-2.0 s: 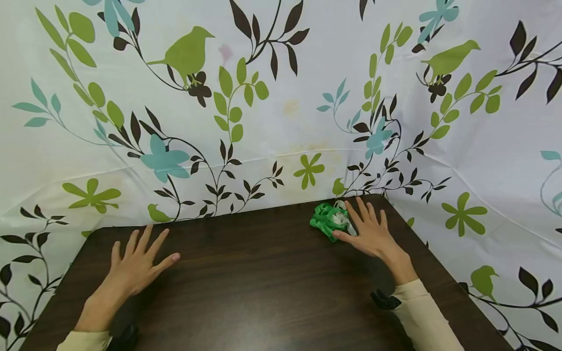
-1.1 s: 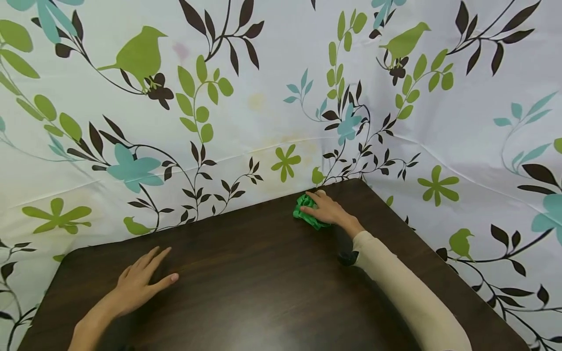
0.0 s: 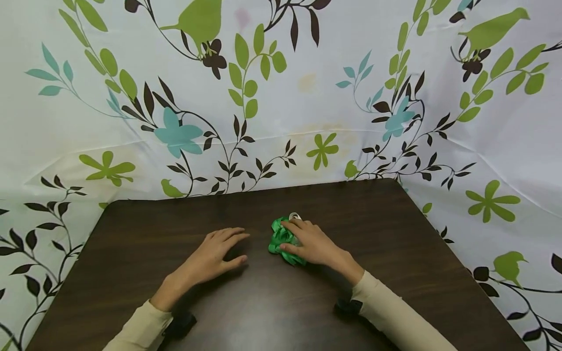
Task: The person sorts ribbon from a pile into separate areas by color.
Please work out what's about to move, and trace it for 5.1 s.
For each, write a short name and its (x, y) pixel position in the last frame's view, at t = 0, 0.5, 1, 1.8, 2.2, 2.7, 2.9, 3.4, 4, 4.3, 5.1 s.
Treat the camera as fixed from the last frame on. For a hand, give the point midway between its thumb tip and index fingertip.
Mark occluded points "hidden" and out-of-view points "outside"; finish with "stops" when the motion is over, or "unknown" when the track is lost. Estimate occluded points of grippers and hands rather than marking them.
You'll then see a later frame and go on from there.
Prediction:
green satin ribbon: (281, 237) (272, 257) (270, 272) (268, 272) (270, 258) (272, 231) (275, 221) (278, 206) (274, 199) (271, 197) (265, 206)
white satin ribbon: (294, 218) (286, 239) (290, 276) (244, 265) stops
white satin ribbon: hidden hidden (302, 296) (279, 283) stops
left hand: (243, 249) (261, 265) (253, 282) (255, 284) (248, 272) (230, 251) (224, 246) (198, 229) (163, 216) (149, 214) (140, 221)
right hand: (279, 237) (270, 259) (272, 276) (277, 269) (287, 262) (314, 219) (330, 204) (366, 183) (391, 180) (396, 178) (383, 190)

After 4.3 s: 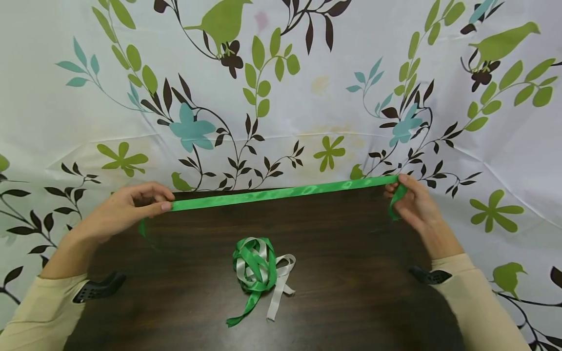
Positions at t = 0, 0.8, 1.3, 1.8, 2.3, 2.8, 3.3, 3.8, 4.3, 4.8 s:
green satin ribbon: (279, 194) (272, 203) (269, 204) (270, 202) (269, 199) (270, 199) (271, 200) (264, 198) stops
left hand: (163, 204) (151, 211) (150, 210) (150, 206) (151, 201) (151, 200) (149, 195) (175, 207) (212, 235) (237, 254)
right hand: (402, 182) (388, 193) (384, 195) (384, 194) (383, 193) (381, 193) (389, 185) (383, 190) (349, 211) (320, 222)

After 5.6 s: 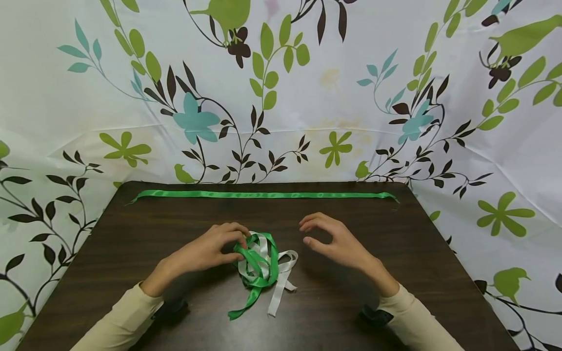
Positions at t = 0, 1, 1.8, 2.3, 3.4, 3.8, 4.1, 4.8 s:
green satin ribbon: (252, 258) (252, 269) (263, 282) (270, 266) (277, 230) (277, 222) (277, 216) (281, 215)
left hand: (239, 259) (244, 278) (243, 295) (229, 275) (196, 241) (180, 234) (176, 228) (183, 237)
right hand: (301, 240) (263, 261) (284, 286) (305, 270) (364, 220) (379, 211) (388, 205) (399, 194)

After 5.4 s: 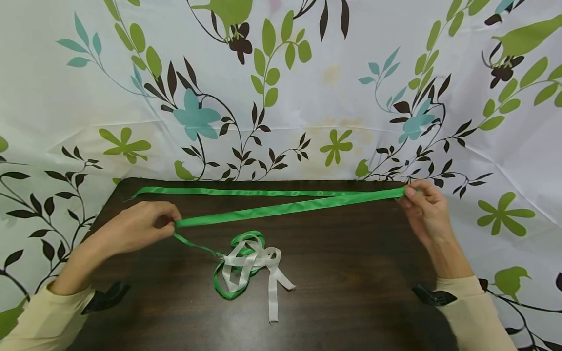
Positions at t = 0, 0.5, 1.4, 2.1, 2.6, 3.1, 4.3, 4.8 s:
green satin ribbon: (283, 209) (282, 205) (285, 201) (300, 226) (301, 225) (301, 225) (281, 199) (275, 201)
left hand: (168, 229) (157, 221) (151, 212) (163, 212) (202, 232) (190, 216) (174, 190) (165, 195)
right hand: (412, 190) (417, 188) (423, 194) (413, 196) (413, 195) (415, 196) (379, 195) (385, 193)

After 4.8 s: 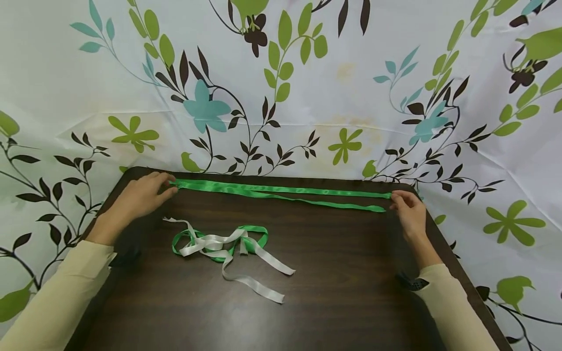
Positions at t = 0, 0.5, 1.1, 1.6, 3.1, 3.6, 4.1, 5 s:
green satin ribbon: (225, 249) (225, 249) (249, 238) (251, 229) (263, 228) (268, 226) (275, 225) (257, 199)
left hand: (172, 187) (210, 215) (231, 225) (233, 222) (234, 228) (217, 218) (205, 209) (136, 168)
right hand: (393, 195) (315, 205) (263, 239) (263, 227) (279, 233) (297, 239) (319, 244) (368, 238)

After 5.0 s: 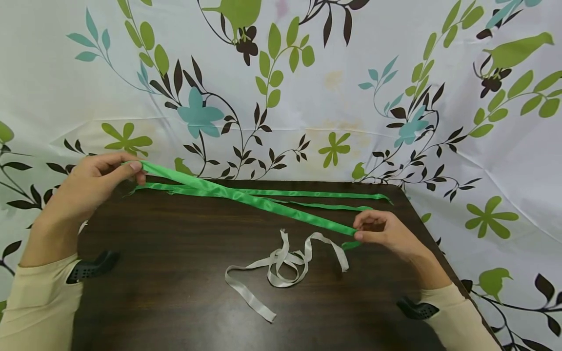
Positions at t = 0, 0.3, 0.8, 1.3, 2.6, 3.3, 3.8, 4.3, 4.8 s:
green satin ribbon: (250, 200) (256, 199) (264, 198) (263, 206) stops
white satin ribbon: (307, 250) (307, 250) (307, 250) (307, 250) (307, 250) (307, 250) (307, 250) (310, 248) (302, 238)
left hand: (133, 171) (134, 177) (149, 188) (164, 200) (169, 195) (172, 186) (194, 193) (214, 205) (248, 224)
right hand: (358, 234) (372, 228) (376, 212) (356, 210) (354, 201) (348, 217) (325, 240) (324, 239) (315, 223)

